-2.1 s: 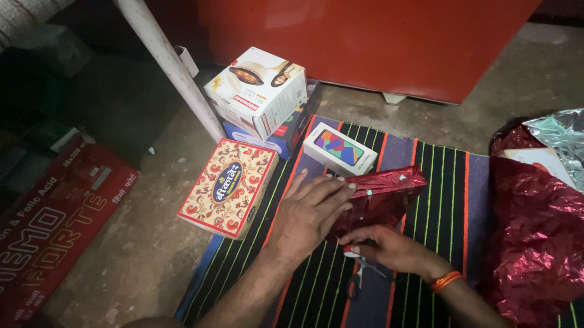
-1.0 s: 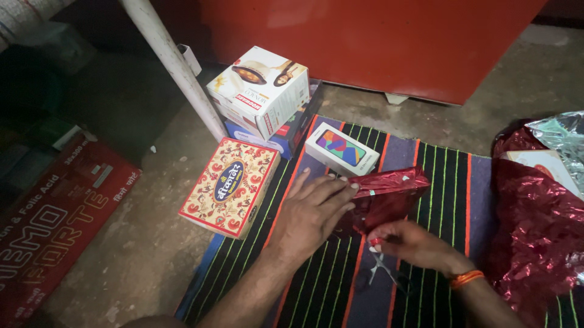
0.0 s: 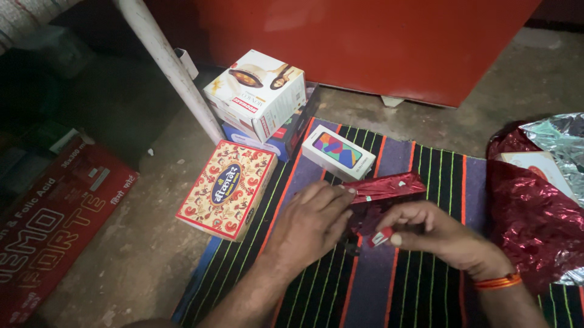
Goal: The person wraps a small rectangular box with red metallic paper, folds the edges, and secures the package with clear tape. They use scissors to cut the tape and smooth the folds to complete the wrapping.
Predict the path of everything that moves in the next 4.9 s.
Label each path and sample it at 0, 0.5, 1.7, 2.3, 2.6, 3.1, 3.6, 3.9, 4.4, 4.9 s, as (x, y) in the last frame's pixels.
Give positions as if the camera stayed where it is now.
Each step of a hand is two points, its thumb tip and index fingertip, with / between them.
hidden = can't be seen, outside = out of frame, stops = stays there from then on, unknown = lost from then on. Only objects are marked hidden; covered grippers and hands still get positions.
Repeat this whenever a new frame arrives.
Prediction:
small roll of clear tape: (381, 238) (397, 204) (369, 202) (370, 197) (376, 214) (372, 233) (377, 234) (388, 241) (378, 228) (378, 224)
left hand: (348, 217)/(350, 195) (340, 217)/(350, 196) (350, 207)/(351, 196) (345, 202)/(349, 194) (346, 201)/(349, 190) (349, 212)/(355, 198) (356, 216)/(352, 184) (353, 219)/(355, 187) (344, 215)/(360, 202) (347, 224)/(362, 204)
right hand: (389, 241)/(381, 237) (407, 213)/(397, 199) (380, 223)/(370, 213) (383, 207)/(379, 173) (392, 197)/(384, 174) (373, 209)/(362, 214) (375, 217)/(370, 219) (386, 221)/(380, 222) (388, 208)/(380, 210) (383, 202)/(375, 206)

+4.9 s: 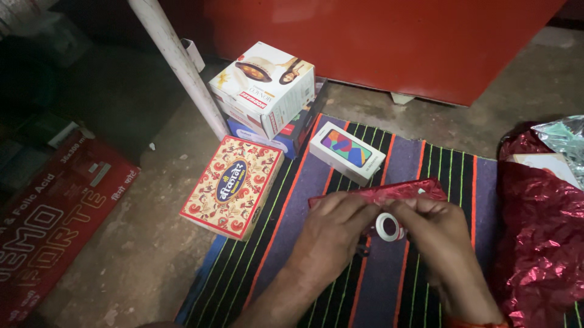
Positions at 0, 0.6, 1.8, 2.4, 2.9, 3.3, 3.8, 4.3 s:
small roll of clear tape: (389, 227) (387, 230) (382, 234) (379, 234) (377, 229) (374, 230) (375, 229) (377, 226)
left hand: (358, 227)/(375, 207) (357, 224)/(371, 207) (363, 228)/(371, 215) (361, 223)/(376, 199) (362, 222)/(377, 206) (363, 223)/(377, 207) (363, 221)/(379, 207) (377, 213)/(378, 206)
right hand: (395, 204)/(386, 208) (392, 207)/(386, 215) (381, 205)/(390, 216) (384, 206)/(389, 221) (391, 226)/(386, 220) (378, 228)/(382, 215) stops

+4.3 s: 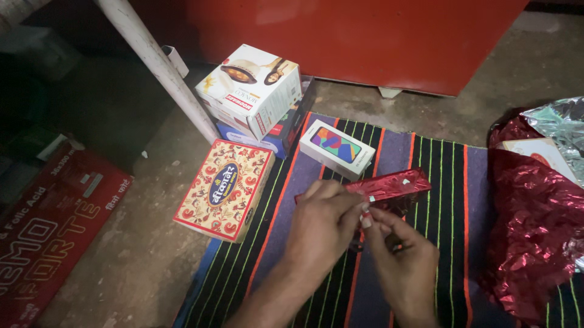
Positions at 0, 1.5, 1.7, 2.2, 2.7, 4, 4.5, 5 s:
black-handled scissors: (356, 245) (348, 261) (344, 260) (371, 269) (411, 238) (400, 218) (400, 217) (405, 219)
left hand: (360, 206)/(362, 199) (352, 212)/(362, 195) (348, 213)/(362, 194) (355, 218)/(360, 194) (361, 229)/(359, 193) (368, 232)/(360, 193) stops
right hand: (367, 222)/(372, 210) (328, 255)/(346, 241) (320, 253)/(345, 240) (355, 270)/(364, 267) (427, 268)/(429, 260) (407, 234)/(415, 235) (412, 233)/(416, 235) (425, 234)/(416, 231)

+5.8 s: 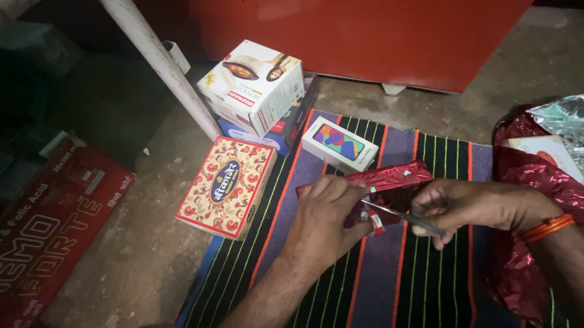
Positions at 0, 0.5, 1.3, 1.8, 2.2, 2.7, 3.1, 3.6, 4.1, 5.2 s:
small roll of clear tape: (374, 221) (377, 227) (383, 238) (383, 238) (384, 240) (384, 239) (380, 239) (390, 230) (384, 223) (370, 224)
black-handled scissors: (407, 219) (408, 225) (395, 270) (383, 268) stops
left hand: (370, 230)/(365, 192) (371, 231)/(362, 189) (375, 237)/(364, 190) (376, 239)/(365, 190) (376, 241)/(367, 195) (377, 238)/(367, 190) (379, 239)/(365, 192) (360, 206)/(364, 192) (360, 210)/(367, 200) (356, 220)/(354, 213)
right hand: (423, 228)/(419, 233) (426, 242)/(418, 237) (398, 248)/(400, 255) (389, 207)/(392, 179) (374, 201)/(370, 178) (395, 234)/(387, 241) (391, 237)/(387, 233) (397, 247)/(395, 231) (391, 241)/(391, 223) (376, 231)/(381, 206)

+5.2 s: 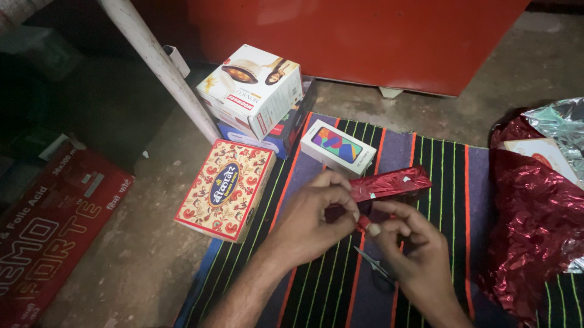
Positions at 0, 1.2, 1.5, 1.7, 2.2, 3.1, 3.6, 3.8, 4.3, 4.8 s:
box wrapped in red metallic paper: (375, 191) (366, 198) (364, 199) (370, 197) (386, 192) (396, 195) (396, 198) (397, 198) (406, 209) (405, 207)
small roll of clear tape: (367, 225) (389, 202) (392, 206) (398, 203) (381, 222) (360, 243) (362, 246) (363, 247) (370, 263) (369, 261)
left hand: (353, 220)/(351, 214) (336, 222)/(346, 194) (313, 226)/(330, 190) (328, 221)/(334, 187) (341, 227)/(343, 193) (335, 224)/(340, 214) (336, 218)/(342, 207) (339, 214)/(343, 208) (347, 229)/(353, 221) (346, 228)/(351, 221)
right hand: (373, 231)/(377, 207) (394, 188)/(384, 187) (402, 193)/(392, 192) (409, 191)/(398, 189) (387, 209)/(379, 207) (359, 220)/(353, 230) (371, 225)/(357, 226) (368, 226)/(359, 229) (369, 237)/(364, 251) (364, 233)/(362, 247)

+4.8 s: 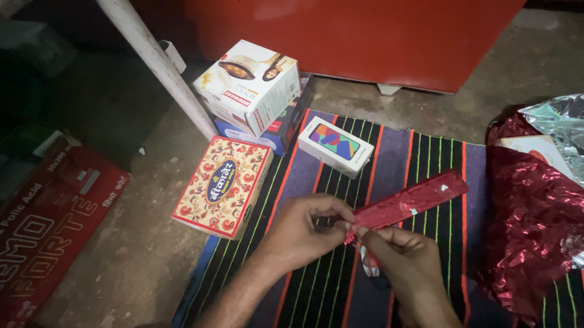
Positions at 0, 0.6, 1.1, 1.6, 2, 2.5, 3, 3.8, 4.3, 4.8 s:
box wrapped in red metallic paper: (405, 207) (400, 196) (397, 194) (398, 194) (397, 194) (394, 195) (393, 191) (397, 196) (396, 195) (393, 190)
small roll of clear tape: (370, 261) (367, 239) (368, 236) (366, 238) (367, 238) (365, 237) (361, 231) (364, 241) (366, 243) (359, 235)
left hand: (347, 227)/(351, 220) (342, 216)/(346, 210) (343, 206)/(346, 207) (347, 212)/(344, 208) (350, 215)/(345, 209) (358, 212)/(354, 198) (357, 209)/(353, 194) (358, 215)/(355, 198) (351, 209)/(356, 195) (352, 209)/(355, 192)
right hand: (364, 232)/(362, 246) (366, 215)/(360, 217) (365, 212)/(357, 215) (361, 211)/(352, 210) (361, 210)/(354, 213) (363, 213)/(355, 217) (360, 214)/(359, 223) (370, 224)/(368, 232) (371, 226)/(367, 235) (365, 218)/(362, 226)

